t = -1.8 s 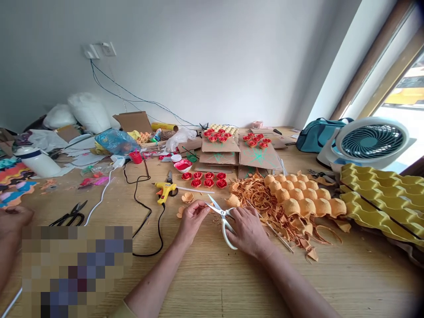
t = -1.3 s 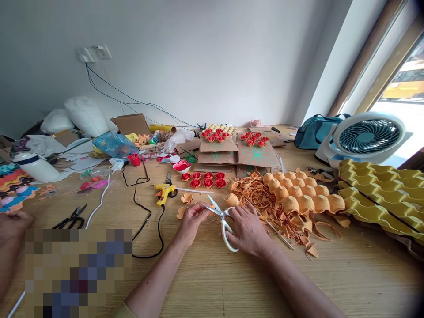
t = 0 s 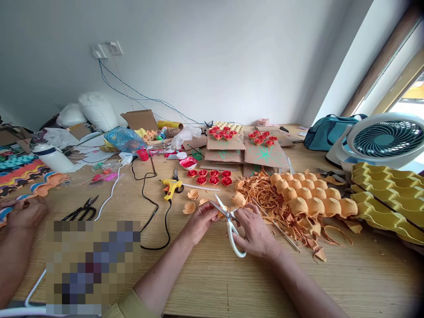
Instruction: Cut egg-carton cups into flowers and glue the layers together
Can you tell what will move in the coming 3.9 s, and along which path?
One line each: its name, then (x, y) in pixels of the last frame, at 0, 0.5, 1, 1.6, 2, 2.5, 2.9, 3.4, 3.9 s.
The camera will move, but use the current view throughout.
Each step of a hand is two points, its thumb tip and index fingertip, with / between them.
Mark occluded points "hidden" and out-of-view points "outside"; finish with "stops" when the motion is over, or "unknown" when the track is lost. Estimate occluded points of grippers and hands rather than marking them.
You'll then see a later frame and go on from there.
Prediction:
white-handled scissors: (231, 222) (231, 222) (231, 223) (240, 211) (237, 209) (236, 210) (246, 199) (243, 201) (241, 201)
orange egg-carton flower cup: (219, 215) (219, 214) (220, 214) (221, 213) (224, 221) (225, 216) (226, 210) (227, 207) (227, 206)
left hand: (219, 209)/(221, 208) (218, 209)/(221, 210) (219, 209)/(219, 212) (220, 214)/(218, 207) (228, 227)/(226, 218) (228, 221)/(227, 213) (231, 220)/(228, 203) (227, 216)/(224, 211) (228, 216)/(225, 211)
right hand: (231, 231)/(237, 229) (232, 230)/(237, 231) (231, 230)/(237, 231) (236, 218)/(240, 219) (232, 222)/(233, 218) (229, 224)/(233, 217) (230, 215)/(237, 204) (228, 216)/(236, 205) (228, 215)/(236, 207)

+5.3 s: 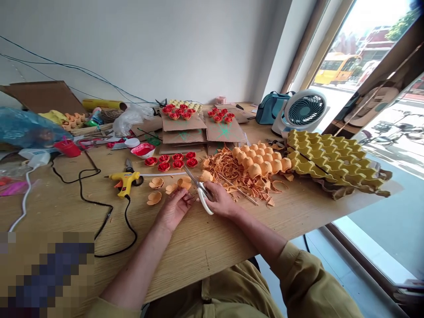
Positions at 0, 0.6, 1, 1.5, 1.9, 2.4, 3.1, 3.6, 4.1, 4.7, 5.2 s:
white-handled scissors: (201, 190) (198, 194) (199, 194) (200, 196) (200, 197) (200, 197) (199, 197) (199, 197) (203, 193) (206, 187) (213, 175)
orange egg-carton flower cup: (184, 184) (179, 182) (181, 182) (183, 184) (183, 184) (182, 183) (180, 181) (178, 181) (178, 181) (184, 183) (196, 188)
left hand: (187, 189)/(183, 191) (184, 187)/(181, 189) (187, 189)/(186, 192) (189, 191)/(189, 192) (190, 191)/(189, 190) (189, 191)/(188, 193) (186, 191)/(184, 192) (183, 190)/(180, 191) (179, 188)/(177, 188) (185, 189)/(183, 188) (199, 195)/(195, 197)
right hand: (198, 198)/(205, 197) (196, 204)/(203, 199) (197, 203)/(204, 198) (199, 204)/(204, 202) (200, 204)/(205, 201) (200, 205)/(206, 202) (201, 205)/(207, 204) (201, 204)/(208, 204) (202, 199)/(209, 201) (205, 193)/(209, 196) (203, 189)/(206, 182)

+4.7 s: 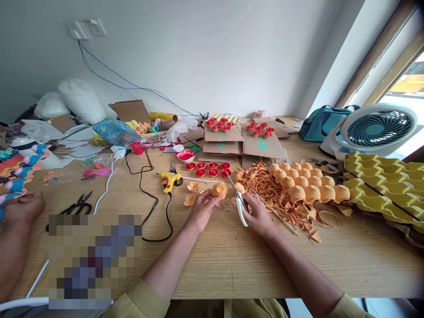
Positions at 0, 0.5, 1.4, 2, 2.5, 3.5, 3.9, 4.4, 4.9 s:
white-handled scissors: (239, 200) (249, 189) (259, 188) (255, 190) (253, 192) (249, 193) (247, 194) stops
orange egg-carton flower cup: (219, 191) (230, 198) (216, 211) stops
orange egg-carton flower cup: (205, 194) (205, 194) (205, 194) (205, 194) (205, 194) (205, 194) (207, 192) (212, 209) (214, 211)
left hand: (221, 197)/(217, 196) (233, 206)/(227, 207) (211, 218)/(216, 221) (197, 209)/(200, 204) (190, 207)/(193, 196) (202, 199)/(204, 199) (201, 199)/(204, 198) (210, 217)/(214, 216) (212, 220)/(214, 220)
right hand: (237, 205)/(241, 209) (238, 201)/(240, 194) (245, 201)/(247, 195) (242, 204)/(244, 200) (240, 206)/(242, 201) (242, 204)/(241, 204) (242, 204)/(240, 202) (242, 204)/(239, 205) (240, 206)/(238, 206)

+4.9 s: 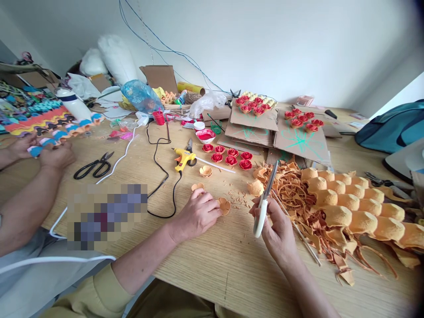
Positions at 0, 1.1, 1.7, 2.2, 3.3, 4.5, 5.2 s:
white-handled scissors: (264, 201) (250, 203) (252, 203) (253, 201) (256, 197) stops
orange egg-carton flower cup: (224, 208) (228, 215) (229, 216) (229, 215) (233, 219) (234, 221) (232, 216)
orange egg-carton flower cup: (223, 205) (228, 213) (229, 214) (229, 214) (233, 217) (234, 219) (232, 214)
left hand: (218, 214)/(221, 214) (231, 227)/(237, 203) (232, 228)/(237, 203) (231, 230)/(234, 201) (235, 235)/(239, 209) (232, 214)/(239, 209) (233, 224)/(240, 206)
right hand: (256, 210)/(253, 209) (239, 215)/(242, 212) (240, 214)/(243, 211) (240, 215)/(243, 210) (247, 211)/(252, 209) (241, 211)/(245, 204) (240, 210)/(246, 204)

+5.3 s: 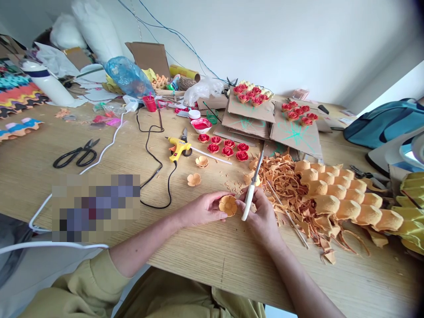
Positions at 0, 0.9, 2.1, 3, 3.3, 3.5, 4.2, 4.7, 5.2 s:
white-handled scissors: (252, 187) (252, 187) (270, 186) (249, 191) (244, 194) (239, 196) (247, 189) (242, 191) (241, 193)
orange egg-carton flower cup: (228, 206) (228, 206) (246, 198) (225, 212) (224, 211) (225, 208) (229, 205) (223, 205) (221, 206)
left hand: (232, 218)/(236, 196) (230, 221)/(236, 197) (229, 210)/(234, 196) (228, 208)/(231, 201) (228, 204)/(231, 203) (229, 201)/(232, 199) (225, 194)/(231, 195) (229, 205)/(230, 198) (228, 205)/(229, 201)
right hand: (236, 201)/(241, 195) (237, 201)/(242, 194) (252, 196)/(259, 194) (234, 202)/(240, 196) (231, 207)/(237, 199) (230, 209)/(235, 202) (238, 201)/(241, 198) (232, 202)/(237, 201) (229, 203)/(234, 199)

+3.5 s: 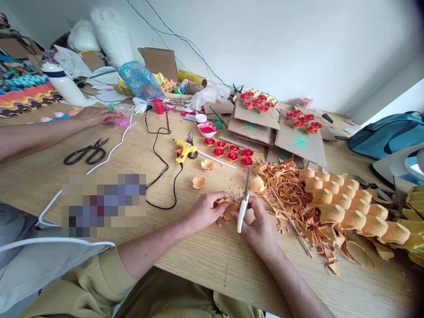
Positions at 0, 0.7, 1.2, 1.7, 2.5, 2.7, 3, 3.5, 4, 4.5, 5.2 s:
white-handled scissors: (244, 201) (253, 194) (247, 196) (247, 197) (253, 194) (253, 195) (257, 193) (266, 191) (289, 215) (291, 218) (294, 215)
orange egg-carton flower cup: (229, 212) (234, 209) (228, 209) (226, 210) (225, 207) (224, 206) (223, 206) (219, 206) (220, 209) (221, 201) (220, 200)
orange egg-carton flower cup: (229, 208) (233, 207) (228, 206) (225, 207) (225, 205) (224, 205) (223, 204) (219, 205) (219, 208) (220, 200) (220, 200)
left hand: (234, 205)/(236, 203) (231, 197)/(236, 200) (234, 209)/(235, 202) (233, 209)/(234, 205) (230, 206)/(235, 203) (229, 206)/(234, 204) (230, 208)/(233, 204) (221, 205)/(226, 204) (215, 206)/(226, 206) (216, 197)/(225, 195) (198, 187)/(208, 174)
right hand: (235, 214)/(239, 206) (243, 205)/(245, 203) (237, 206)/(241, 206) (234, 207)/(239, 204) (240, 205)/(243, 200) (241, 205)/(244, 200) (243, 203)/(247, 201) (263, 203)/(266, 208) (289, 224)/(295, 225) (295, 224)/(303, 224) (242, 214)/(242, 205)

